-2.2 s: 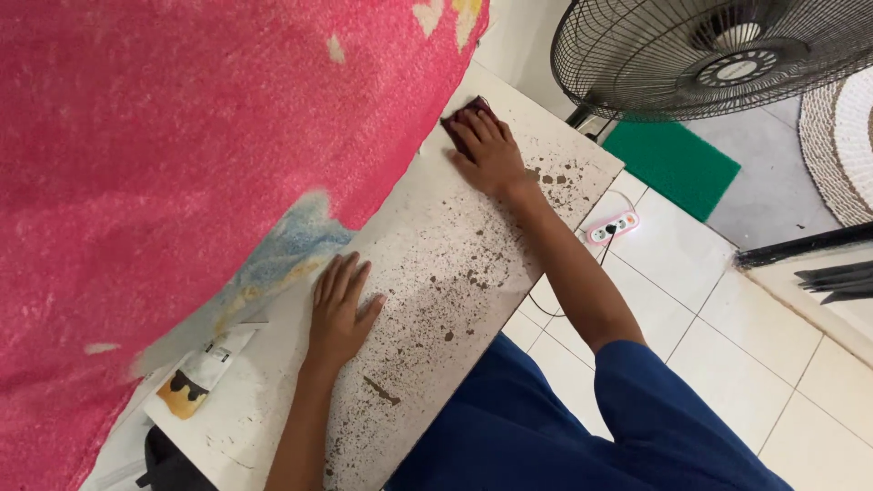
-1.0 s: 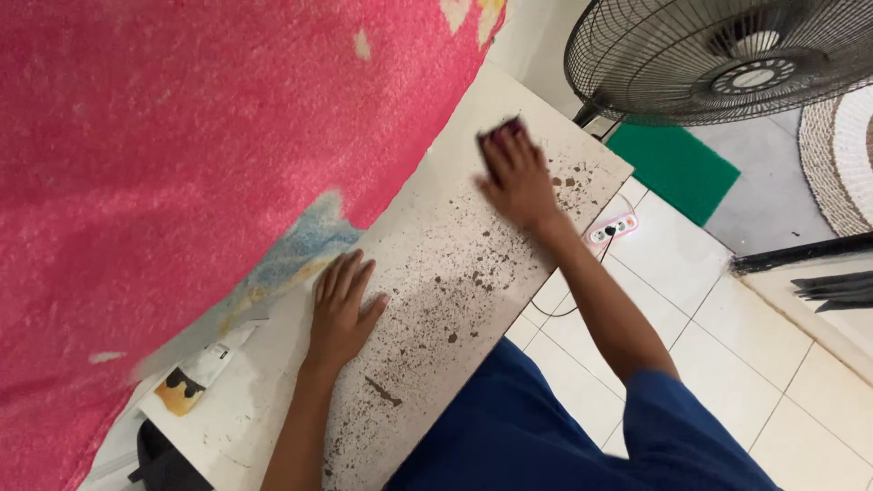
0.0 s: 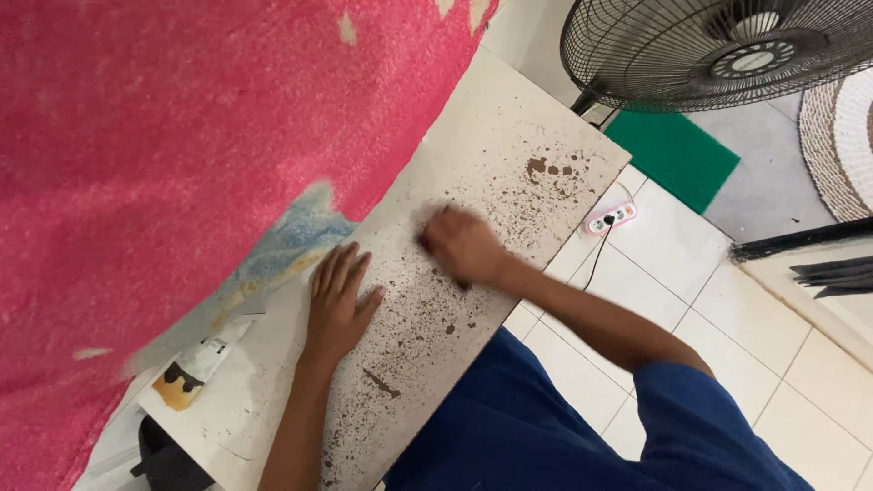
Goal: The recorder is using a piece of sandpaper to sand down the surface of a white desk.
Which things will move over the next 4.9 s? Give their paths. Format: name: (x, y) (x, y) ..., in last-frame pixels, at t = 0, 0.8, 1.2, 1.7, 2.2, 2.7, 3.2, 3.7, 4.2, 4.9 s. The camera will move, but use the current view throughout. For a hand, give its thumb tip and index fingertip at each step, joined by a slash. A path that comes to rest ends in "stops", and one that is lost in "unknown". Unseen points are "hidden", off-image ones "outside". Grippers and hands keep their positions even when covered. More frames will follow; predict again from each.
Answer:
dark maroon sanding pad: (436, 254) (513, 117) (455, 239) (527, 188) (486, 233) (506, 235) (546, 195) (504, 248) (562, 177) (522, 230)
right hand: (433, 245)/(437, 240) (512, 100)/(523, 92) (448, 232)/(454, 220) (526, 170)/(533, 168) (478, 217)/(489, 214) (501, 218)/(504, 212) (548, 176)/(554, 168) (500, 235)/(503, 228) (565, 161)/(573, 158) (521, 209)/(527, 214)

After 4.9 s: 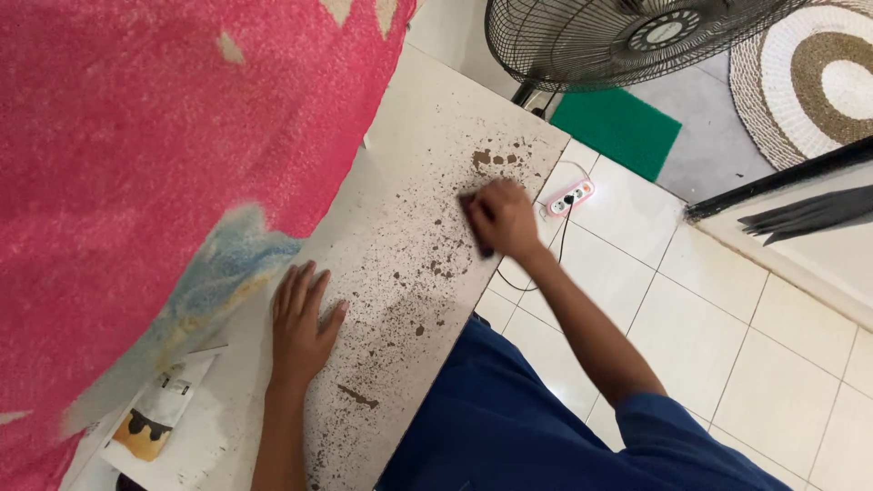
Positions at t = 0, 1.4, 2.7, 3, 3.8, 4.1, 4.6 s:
dark maroon sanding pad: (477, 224) (520, 157) (481, 192) (426, 292) (462, 189) (442, 270) (493, 162)
left hand: (344, 305)/(327, 273) (347, 305)/(328, 273) (403, 265)/(393, 233) (402, 266)/(395, 233) stops
right hand: (474, 203)/(480, 207) (519, 141)/(528, 139) (482, 176)/(488, 173) (420, 272)/(427, 264) (462, 169)/(469, 165) (438, 253)/(445, 244) (496, 144)/(503, 141)

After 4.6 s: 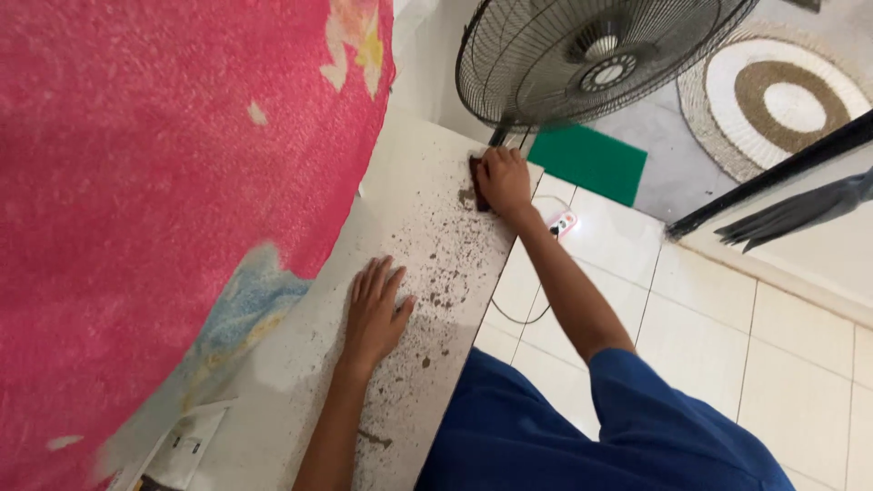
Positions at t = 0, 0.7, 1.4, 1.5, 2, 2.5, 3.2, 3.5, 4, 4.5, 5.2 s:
dark maroon sanding pad: (480, 183) (464, 235) (469, 280) (468, 282) (491, 194) (454, 288) (486, 196) (456, 274) (461, 170) (458, 249) (441, 157)
right hand: (480, 166)/(486, 163) (462, 219)/(465, 210) (465, 265)/(472, 259) (464, 264)/(470, 260) (493, 177)/(498, 174) (449, 273)/(455, 267) (484, 179)/(491, 175) (451, 255)/(459, 250) (458, 155)/(465, 148) (454, 233)/(462, 222) (438, 141)/(444, 135)

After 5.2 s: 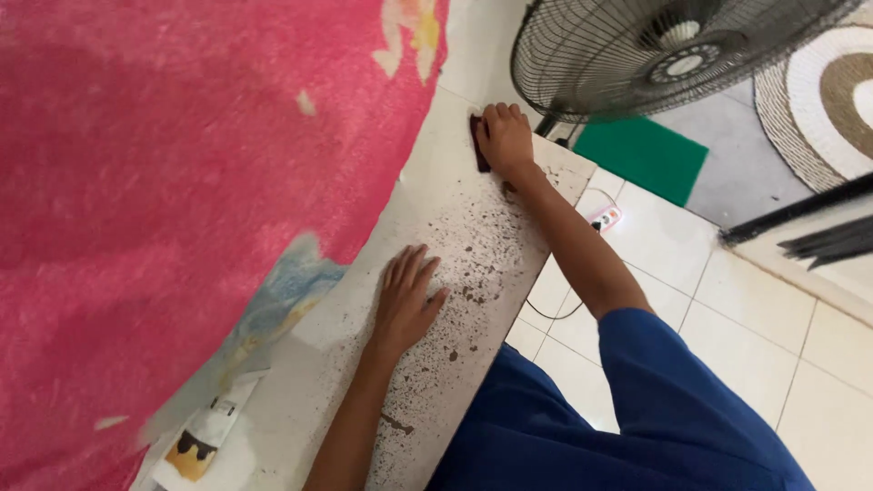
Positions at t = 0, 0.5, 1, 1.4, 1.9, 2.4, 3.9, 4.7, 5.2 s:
dark maroon sanding pad: (482, 142) (420, 193) (436, 235) (429, 145) (466, 266) (415, 163) (453, 112) (526, 159) (497, 141)
right hand: (481, 126)/(487, 120) (410, 175)/(413, 164) (429, 220)/(434, 212) (421, 119)/(426, 107) (456, 250)/(459, 238) (405, 125)/(400, 112) (451, 92)/(456, 91) (521, 143)/(523, 137) (494, 121)/(495, 116)

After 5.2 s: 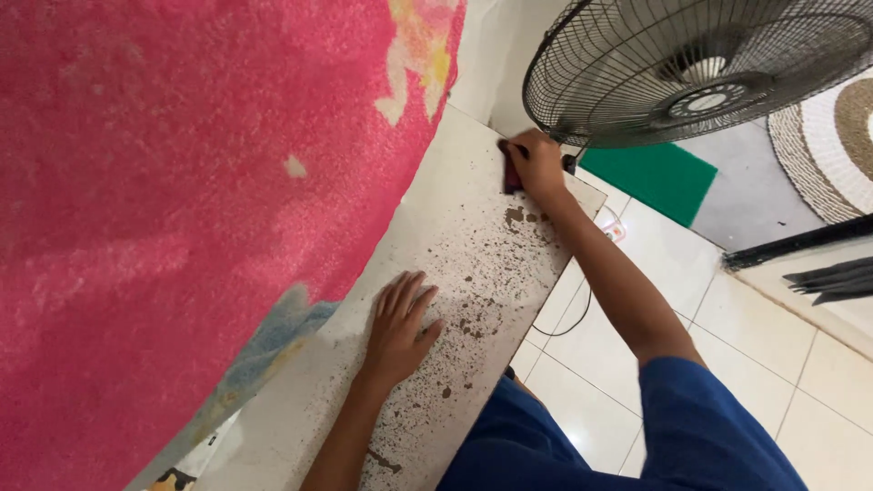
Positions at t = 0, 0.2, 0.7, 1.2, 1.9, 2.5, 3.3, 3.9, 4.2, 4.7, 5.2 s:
dark maroon sanding pad: (511, 166) (466, 134) (469, 133) (577, 205) (458, 133) (547, 185) (472, 131) (477, 238) (494, 300) (565, 191) (520, 284)
right hand: (509, 146)/(510, 141) (463, 114)/(465, 112) (465, 115)/(470, 115) (575, 186)/(578, 178) (455, 99)/(459, 105) (543, 164)/(546, 159) (468, 111)/(473, 110) (470, 221)/(469, 210) (484, 283)/(485, 269) (566, 173)/(570, 170) (516, 270)/(518, 263)

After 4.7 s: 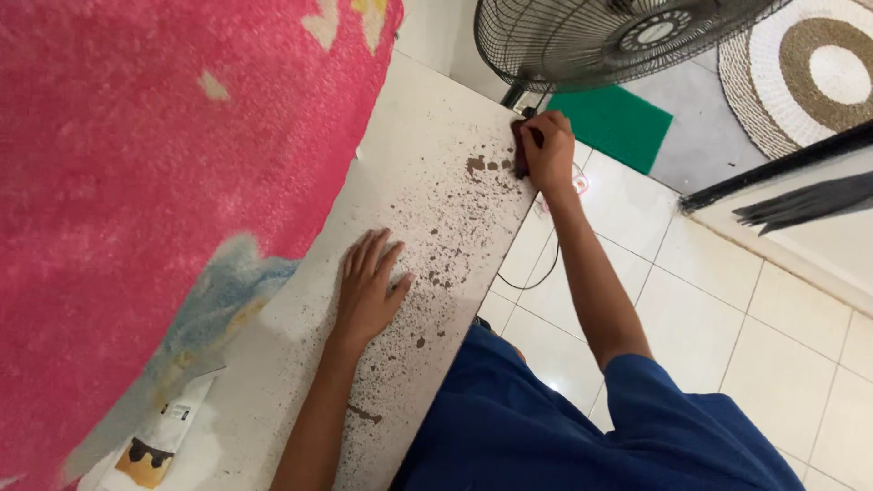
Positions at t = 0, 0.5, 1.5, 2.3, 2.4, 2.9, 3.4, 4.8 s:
dark maroon sanding pad: (524, 147) (485, 244) (480, 249) (411, 206) (417, 229) (378, 237) (371, 158) (407, 223)
left hand: (410, 275)/(400, 241) (410, 271)/(398, 238) (410, 268)/(398, 236) (406, 267)/(397, 237) (403, 265)/(393, 237) (367, 245)/(362, 237) (367, 246)/(363, 237) (319, 259)/(305, 246)
right hand: (523, 129)/(527, 125) (479, 230)/(481, 223) (470, 238)/(468, 229) (419, 206)/(410, 198) (426, 232)/(418, 223) (375, 252)/(359, 225) (330, 195)/(319, 173) (407, 245)/(402, 210)

